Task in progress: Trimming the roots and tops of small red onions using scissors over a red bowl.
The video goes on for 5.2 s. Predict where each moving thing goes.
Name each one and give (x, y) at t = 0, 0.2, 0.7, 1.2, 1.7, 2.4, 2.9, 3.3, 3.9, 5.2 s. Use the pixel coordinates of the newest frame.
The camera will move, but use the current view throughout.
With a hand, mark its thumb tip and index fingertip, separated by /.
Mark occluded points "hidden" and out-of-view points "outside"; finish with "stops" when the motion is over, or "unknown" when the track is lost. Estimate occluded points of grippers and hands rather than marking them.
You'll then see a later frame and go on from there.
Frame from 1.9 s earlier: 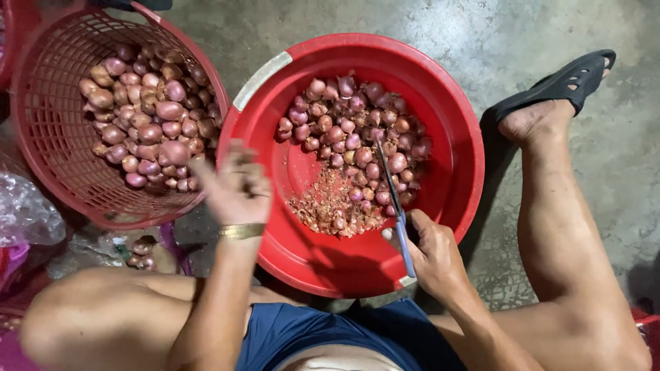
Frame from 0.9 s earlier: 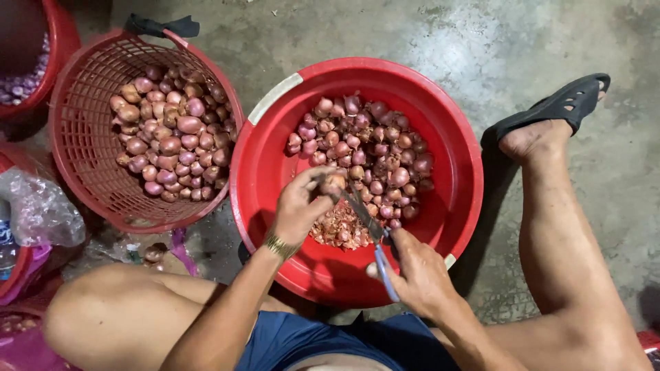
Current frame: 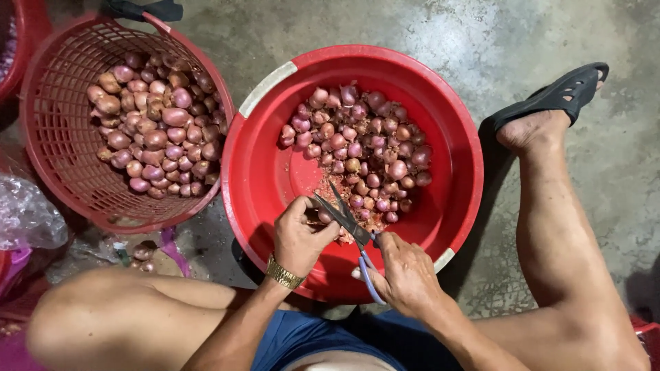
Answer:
scissors with blue-purple handles: (359, 234) (360, 235) (365, 233) (364, 237) (380, 236) (362, 230) (370, 244) (371, 239) (408, 212) (363, 237)
small copper-pink onion: (324, 216) (326, 217) (319, 213) (322, 214) (324, 201) (327, 208) (335, 217) (317, 213) (178, 152) hidden
small yellowish-brown onion: (353, 165) (353, 165) (353, 165) (353, 165) (353, 165) (353, 165) (353, 165) (353, 165) (353, 165) (330, 218)
left hand: (336, 226)/(325, 214) (336, 226)/(329, 214) (324, 223)/(326, 195) (321, 220)/(328, 213) (319, 204)/(327, 187) (328, 213)/(331, 192) (343, 232)/(335, 203) (306, 190)/(322, 206) (354, 182)/(356, 168) (336, 229)/(333, 220)
right hand: (355, 269)/(383, 249) (357, 269)/(384, 261) (364, 266)/(385, 236) (365, 266)/(388, 252) (374, 255)/(394, 261) (349, 273)/(383, 239) (362, 264)/(384, 267) (367, 260)/(386, 261) (400, 230)/(398, 240) (361, 268)/(385, 260)

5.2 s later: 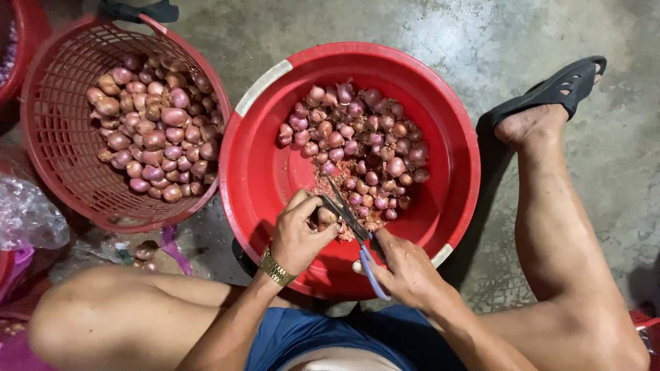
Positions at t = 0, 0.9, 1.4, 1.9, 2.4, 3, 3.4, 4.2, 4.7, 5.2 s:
scissors with blue-purple handles: (360, 233) (356, 233) (361, 240) (361, 229) (366, 230) (372, 233) (366, 228) (367, 230) (374, 230) (393, 214)
small yellowish-brown onion: (326, 214) (320, 198) (324, 203) (327, 199) (328, 199) (333, 202) (326, 200) (327, 200) (292, 207) (188, 142)
left hand: (332, 225)/(329, 216) (303, 196)/(321, 190) (321, 202)/(327, 208) (320, 207)/(327, 187) (323, 211)/(328, 186) (335, 213)/(335, 191) (335, 214)/(324, 190) (331, 211)/(335, 190) (285, 186)/(298, 202) (326, 189)/(334, 170)
right hand: (357, 264)/(382, 256) (347, 270)/(378, 232) (354, 263)/(379, 265) (357, 256)/(386, 238) (360, 264)/(390, 242) (366, 255)/(388, 256) (365, 258)/(391, 244) (368, 256)/(391, 243) (376, 253)/(392, 258) (386, 239)/(399, 238)

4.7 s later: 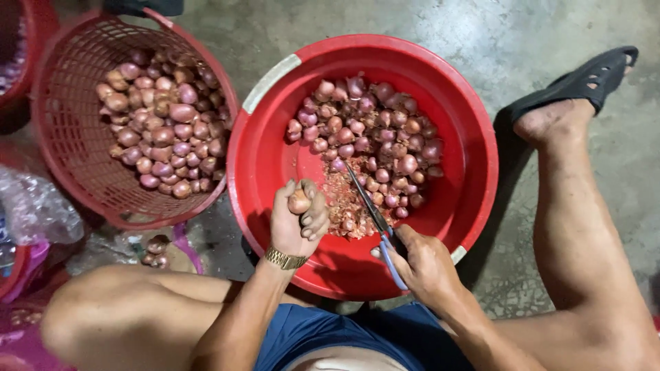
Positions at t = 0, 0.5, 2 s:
scissors with blue-purple handles: (383, 227) (402, 211) (366, 222)
small yellowish-brown onion: (299, 202) (195, 134) (195, 134)
left hand: (292, 180)/(305, 197) (334, 183)/(343, 164) (338, 215)/(337, 200)
right hand: (383, 250)/(400, 255) (394, 236)/(408, 236) (360, 266)/(388, 235)

